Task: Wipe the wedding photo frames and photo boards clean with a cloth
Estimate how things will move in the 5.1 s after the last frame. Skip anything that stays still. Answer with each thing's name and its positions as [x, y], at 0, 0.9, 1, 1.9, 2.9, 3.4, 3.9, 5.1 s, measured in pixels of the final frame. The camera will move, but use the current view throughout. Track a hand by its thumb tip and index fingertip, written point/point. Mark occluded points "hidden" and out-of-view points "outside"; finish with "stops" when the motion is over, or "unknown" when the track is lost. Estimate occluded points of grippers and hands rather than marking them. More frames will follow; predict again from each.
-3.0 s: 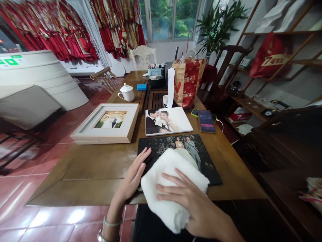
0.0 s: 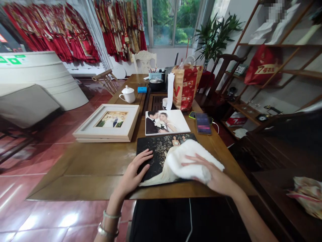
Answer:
white cloth: [192, 161] [191, 165] [194, 151] [190, 181] [170, 166] [195, 164] [162, 140] [173, 185]
left hand: [149, 165]/[154, 157] [148, 164]/[154, 157] [148, 164]/[154, 157] [148, 164]/[153, 154] [146, 164]/[150, 150] [149, 164]/[154, 156] [149, 164]/[153, 156] [140, 157]/[135, 145]
right hand: [191, 177]/[184, 163] [190, 183]/[182, 168] [191, 164]/[187, 150] [201, 203]/[177, 184] [166, 185]/[151, 169] [197, 181]/[183, 166] [159, 152]/[150, 143] [187, 213]/[163, 198]

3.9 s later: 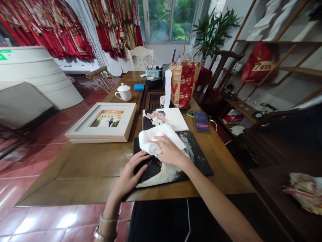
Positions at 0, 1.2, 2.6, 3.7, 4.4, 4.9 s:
white cloth: [160, 139] [173, 186] [228, 180] [227, 149] [230, 159] [224, 160]
dark wedding photo board with stand on its white back: [170, 157] [170, 156] [180, 133] [171, 166] [168, 160] [170, 164]
left hand: [147, 165]/[152, 157] [138, 158]/[132, 145] [122, 158]/[112, 145] [133, 162]/[136, 160] [142, 151]/[141, 153] [144, 153]/[143, 154]
right hand: [157, 152]/[148, 143] [187, 215]/[162, 200] [172, 171]/[171, 149] [222, 157]/[205, 155] [235, 160]/[232, 152] [243, 162]/[232, 153]

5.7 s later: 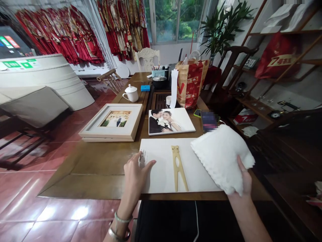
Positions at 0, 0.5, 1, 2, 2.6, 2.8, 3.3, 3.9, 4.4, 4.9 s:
white cloth: [223, 157] [222, 157] [216, 154] [204, 148] [214, 173] [202, 146] [199, 192] [184, 165] [208, 152] [214, 183]
left hand: [153, 159]/[142, 152] [153, 161]/[142, 154] [154, 160]/[154, 147] stops

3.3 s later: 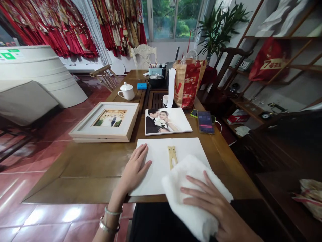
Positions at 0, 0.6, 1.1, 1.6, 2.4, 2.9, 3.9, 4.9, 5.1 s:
white cloth: [195, 194] [181, 166] [204, 153] [209, 184] [174, 148] [180, 168] [171, 150] [174, 143] [152, 141]
left hand: [150, 161]/[150, 146] [146, 158]/[150, 146] [147, 158]/[150, 146] [146, 158]/[150, 146] [146, 158]/[150, 147] [146, 158]/[151, 146] [145, 159]/[149, 149] [146, 160]/[152, 157] [145, 160]/[152, 159]
right hand: [198, 217]/[181, 199] [186, 187]/[162, 170] [204, 169]/[187, 151] [210, 207]/[187, 182] [176, 167]/[157, 153] [199, 189]/[168, 173] [174, 165]/[162, 150] [173, 155]/[162, 146] [145, 152]/[141, 145]

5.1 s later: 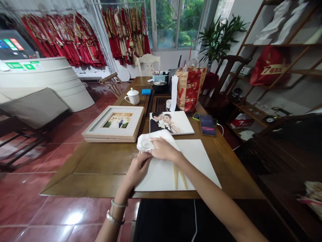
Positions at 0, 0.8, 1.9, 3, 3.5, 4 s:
white cloth: [157, 141] [174, 160] [216, 193] [197, 165] [184, 166] [203, 150]
left hand: [151, 158]/[156, 158] [147, 156]/[154, 148] [151, 156]/[156, 149] stops
right hand: [151, 151]/[146, 145] [176, 181]/[155, 164] [221, 222]/[194, 192] [199, 179]/[183, 161] [188, 189]/[164, 166] [200, 162]/[189, 146]

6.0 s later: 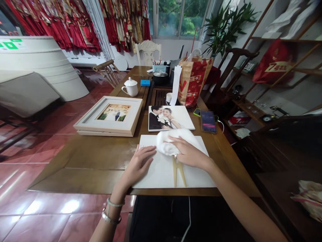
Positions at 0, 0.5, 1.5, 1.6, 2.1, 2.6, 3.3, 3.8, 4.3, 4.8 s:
white cloth: [176, 143] [167, 139] [196, 155] [200, 144] [208, 184] [201, 140] [200, 176] [182, 152] [192, 160] [173, 159]
left hand: [153, 158]/[159, 153] [152, 158]/[156, 153] [150, 155]/[154, 147] [150, 155]/[154, 148] unknown
right hand: [177, 154]/[162, 144] [166, 148]/[156, 142] [204, 171]/[184, 156] [202, 159]/[186, 143] [213, 202]/[189, 186] [199, 153]/[186, 136] [206, 194]/[183, 175] [177, 169]/[163, 149] [197, 175]/[179, 158] [175, 183]/[153, 164]

